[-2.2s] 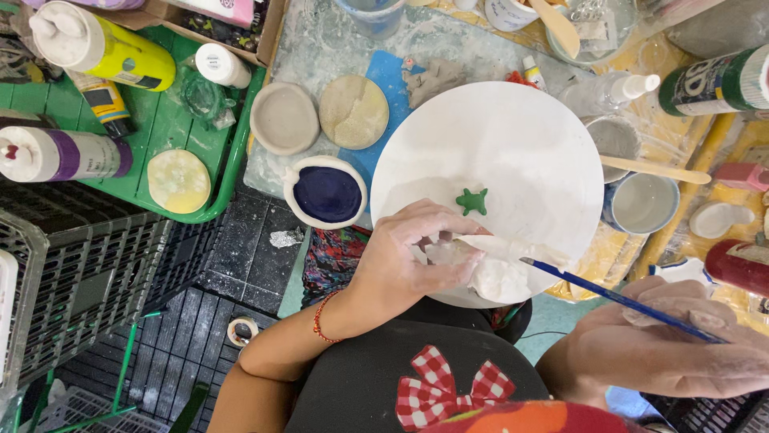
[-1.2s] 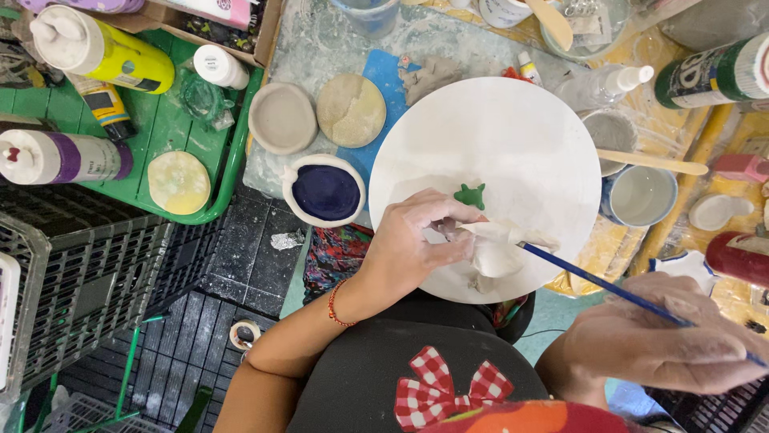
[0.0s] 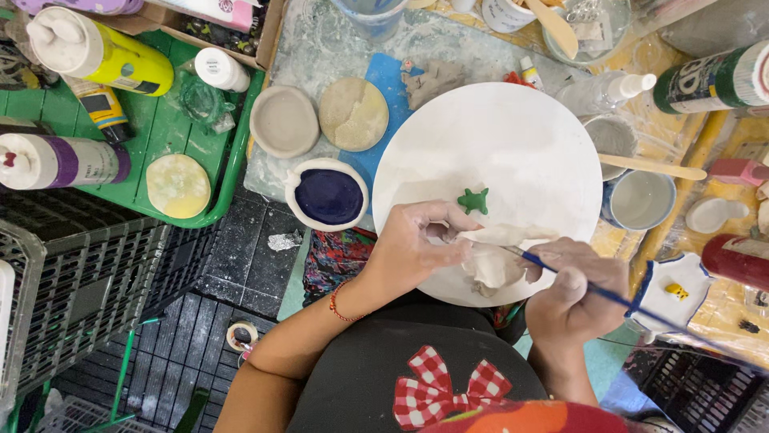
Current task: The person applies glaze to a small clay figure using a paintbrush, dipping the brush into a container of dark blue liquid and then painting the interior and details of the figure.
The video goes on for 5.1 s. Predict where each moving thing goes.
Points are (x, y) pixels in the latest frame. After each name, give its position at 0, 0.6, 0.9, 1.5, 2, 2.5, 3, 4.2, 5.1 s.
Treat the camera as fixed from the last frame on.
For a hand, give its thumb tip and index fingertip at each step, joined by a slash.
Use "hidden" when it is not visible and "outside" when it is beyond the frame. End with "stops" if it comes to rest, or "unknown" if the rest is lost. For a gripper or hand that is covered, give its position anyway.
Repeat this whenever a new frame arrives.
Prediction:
blue-handled paintbrush: (613, 297) (624, 269) (624, 286) (617, 280) (618, 293) (608, 310) (632, 294) (623, 292) (624, 272)
left hand: (469, 251)/(474, 232) (471, 255)/(475, 251) (470, 256)/(476, 246) (470, 257)/(469, 250) (471, 257)/(474, 249) (471, 252)/(469, 247) (475, 259)/(484, 244) (481, 263)/(480, 241) (478, 260)/(474, 244)
right hand: (574, 272)/(568, 259) (606, 258)/(584, 259) (591, 276)/(577, 265) (588, 272)/(565, 261) (584, 284)/(573, 267) (562, 293)/(560, 268) (625, 282)/(602, 263) (597, 279)/(585, 266) (603, 258)/(584, 255)

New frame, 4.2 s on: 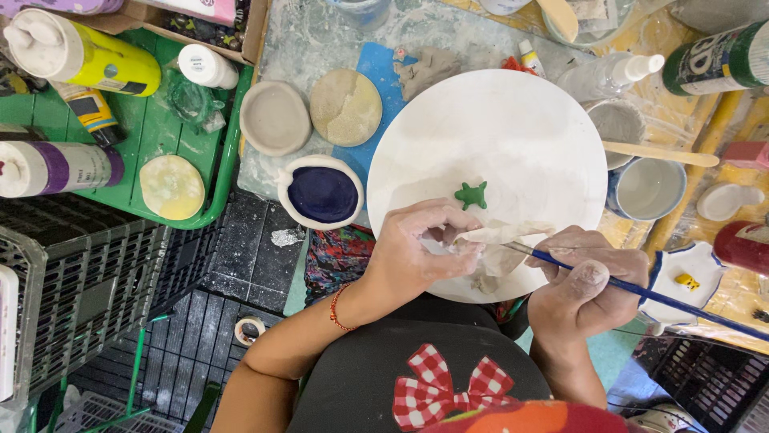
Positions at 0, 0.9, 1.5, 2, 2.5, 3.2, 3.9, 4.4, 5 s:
blue-handled paintbrush: (622, 285) (623, 264) (630, 283) (622, 284) (602, 297) (624, 287) (624, 283) (615, 281) (614, 281)
right hand: (593, 272)/(583, 258) (600, 250)/(582, 246) (627, 275)/(599, 262) (601, 278)/(586, 261) (567, 279)/(573, 261) (609, 275)/(598, 256) (617, 272)/(599, 254) (594, 273)/(580, 257) (582, 271)/(575, 258)

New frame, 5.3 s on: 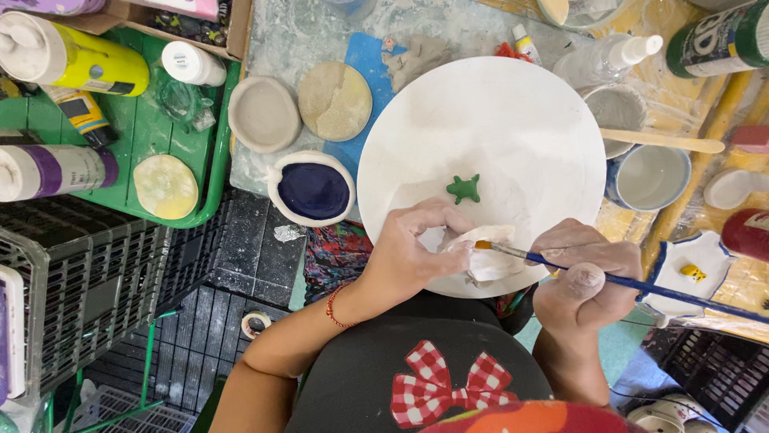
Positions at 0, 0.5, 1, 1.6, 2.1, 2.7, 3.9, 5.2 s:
blue-handled paintbrush: (618, 279) (620, 278) (619, 279) (620, 276) (624, 274) (624, 273) (626, 263) (627, 269)
right hand: (583, 273)/(575, 254) (600, 270)/(590, 250) (599, 267)/(589, 251) (603, 268)/(586, 250) (608, 267)/(591, 252) (604, 266)/(585, 253) (613, 256)/(585, 249) (613, 263)/(587, 251)

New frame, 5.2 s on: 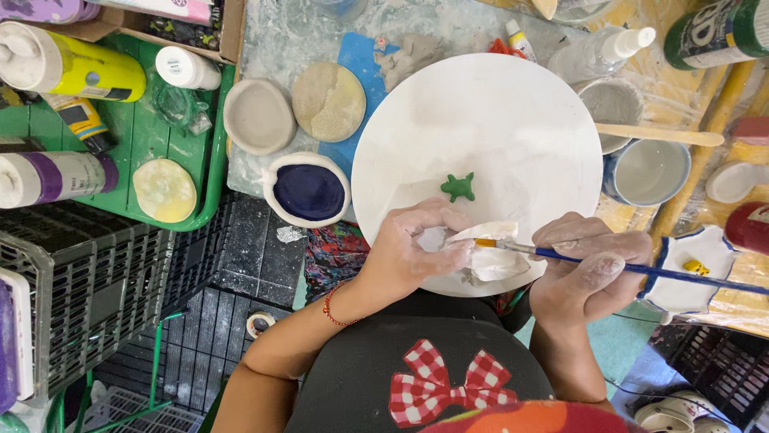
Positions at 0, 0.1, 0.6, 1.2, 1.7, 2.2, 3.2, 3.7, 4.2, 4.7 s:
blue-handled paintbrush: (625, 266) (627, 259) (635, 248) (623, 299) (611, 306) (614, 306) (628, 254) (623, 272) (627, 249) (625, 248)
right hand: (610, 260)/(585, 247) (624, 252)/(591, 244) (641, 240)/(601, 241) (626, 295)/(610, 269) (598, 300)/(594, 270) (611, 297)/(601, 270) (628, 255)/(592, 241) (607, 269)/(592, 253) (630, 248)/(591, 238) (619, 249)/(583, 240)

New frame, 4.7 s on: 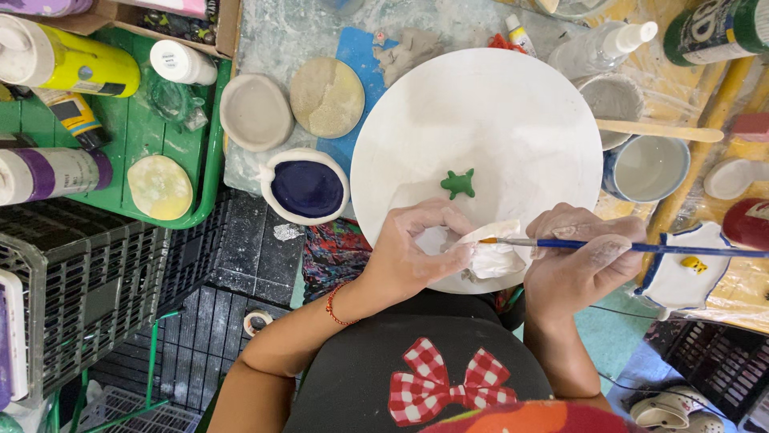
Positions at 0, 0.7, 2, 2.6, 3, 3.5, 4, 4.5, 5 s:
blue-handled paintbrush: (625, 247) (636, 263) (632, 256) (628, 266) (628, 254) (590, 220) (610, 227) (623, 251) (623, 241)
left hand: (472, 255)/(471, 241) (470, 254)/(476, 247) (457, 227)/(474, 212) (483, 269)/(479, 222) (478, 258)/(459, 218) (477, 265)/(447, 222) (476, 270)/(441, 225) (480, 269)/(441, 227) (475, 257)/(436, 231)
right hand: (619, 247)/(582, 238) (658, 255)/(609, 251) (641, 251)/(599, 247) (631, 258)/(593, 253) (623, 243)/(589, 244) (603, 203)/(566, 224) (627, 217)/(578, 230) (633, 246)/(583, 241) (634, 234)/(583, 238)

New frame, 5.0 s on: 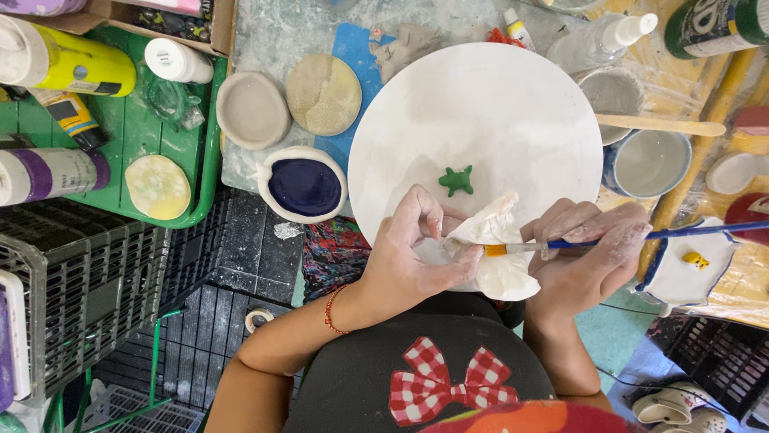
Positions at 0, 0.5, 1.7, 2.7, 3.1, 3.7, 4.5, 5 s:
blue-handled paintbrush: (625, 238) (624, 283) (612, 303) (617, 297) (624, 301) (630, 292) (623, 235) (625, 264)
white tissue with small clay figure: (493, 248) (488, 250) (482, 246) (477, 238) (483, 240) (482, 237) (487, 248) (484, 249)
right hand: (636, 230)/(584, 235) (634, 285)/(596, 252) (623, 307)/(599, 264) (619, 293)/(599, 259) (620, 299)/(603, 263) (639, 287)/(606, 257) (643, 234)/(590, 233) (629, 260)/(588, 244)

